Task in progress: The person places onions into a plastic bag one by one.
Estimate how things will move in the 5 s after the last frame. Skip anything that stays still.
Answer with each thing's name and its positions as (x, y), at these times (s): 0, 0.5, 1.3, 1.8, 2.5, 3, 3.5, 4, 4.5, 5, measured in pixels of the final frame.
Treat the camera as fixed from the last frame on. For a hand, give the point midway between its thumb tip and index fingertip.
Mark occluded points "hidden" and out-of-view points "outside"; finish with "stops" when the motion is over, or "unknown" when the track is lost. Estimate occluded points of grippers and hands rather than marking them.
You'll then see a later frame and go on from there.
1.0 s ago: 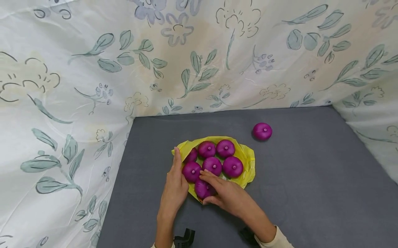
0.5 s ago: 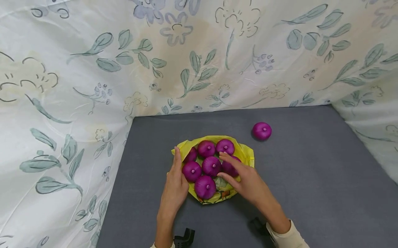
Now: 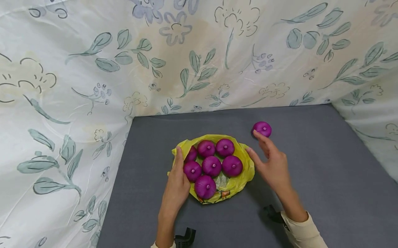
purple onion: (262, 130) (262, 130) (262, 130) (262, 130) (260, 131) (261, 130) (261, 130) (257, 124) (253, 119) (248, 123)
right hand: (252, 143) (271, 130) (274, 128) (269, 126) (264, 127) (266, 127) (264, 127) (260, 122) (256, 117) (252, 122)

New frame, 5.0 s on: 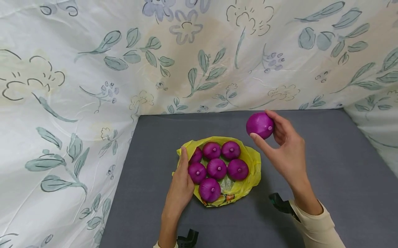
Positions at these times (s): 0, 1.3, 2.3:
purple onion: (260, 126) (234, 171) (231, 186)
right hand: (262, 125) (234, 174) (230, 188)

